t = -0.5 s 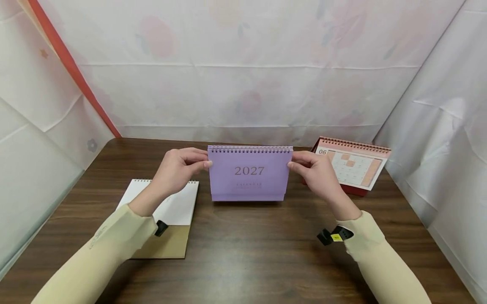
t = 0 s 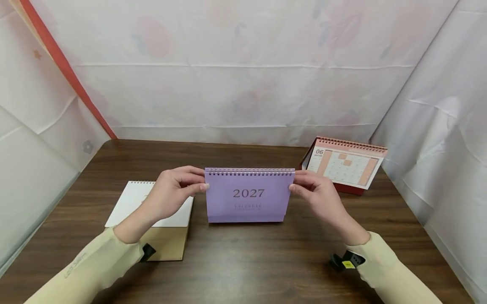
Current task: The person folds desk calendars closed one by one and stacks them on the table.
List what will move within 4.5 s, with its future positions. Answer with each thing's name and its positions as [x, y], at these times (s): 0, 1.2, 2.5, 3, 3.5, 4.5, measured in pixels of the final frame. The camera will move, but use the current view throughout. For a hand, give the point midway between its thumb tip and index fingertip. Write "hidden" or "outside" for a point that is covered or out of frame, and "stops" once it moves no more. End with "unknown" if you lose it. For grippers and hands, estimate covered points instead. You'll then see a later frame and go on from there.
purple desk calendar: [248, 196] [247, 202] [247, 193] [246, 209] [246, 216] [245, 216]
left hand: [201, 187] [201, 216] [203, 189] [206, 198] [205, 205] [211, 227]
right hand: [281, 184] [277, 217] [278, 194] [274, 204] [273, 210] [267, 229]

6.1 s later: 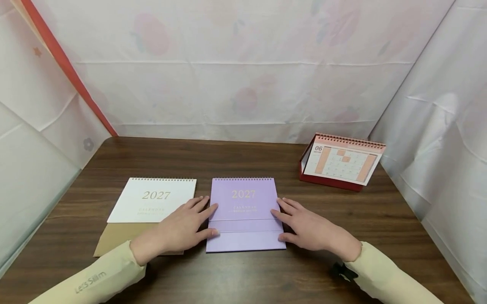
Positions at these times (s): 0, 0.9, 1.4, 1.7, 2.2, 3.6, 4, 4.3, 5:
purple desk calendar: [245, 213] [246, 210] [243, 210] [231, 209] [191, 210] [149, 214] [149, 216] [148, 217] [157, 217]
left hand: [210, 219] [208, 200] [204, 202] [190, 197] [154, 191] [115, 197] [115, 198] [115, 197] [171, 178]
right hand: [269, 225] [272, 222] [274, 204] [264, 203] [225, 206] [174, 208] [174, 210] [176, 209] [209, 194]

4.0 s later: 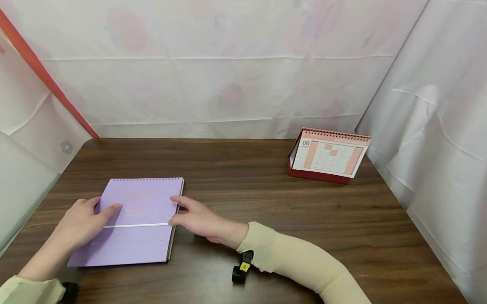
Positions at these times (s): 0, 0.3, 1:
left hand: [97, 202] [97, 202] [155, 179]
right hand: [160, 212] [162, 211] [195, 194]

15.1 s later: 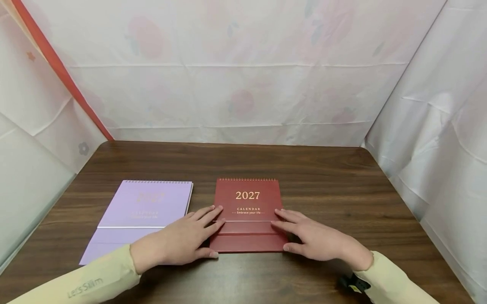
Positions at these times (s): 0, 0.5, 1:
left hand: [215, 237] [211, 216] [209, 197]

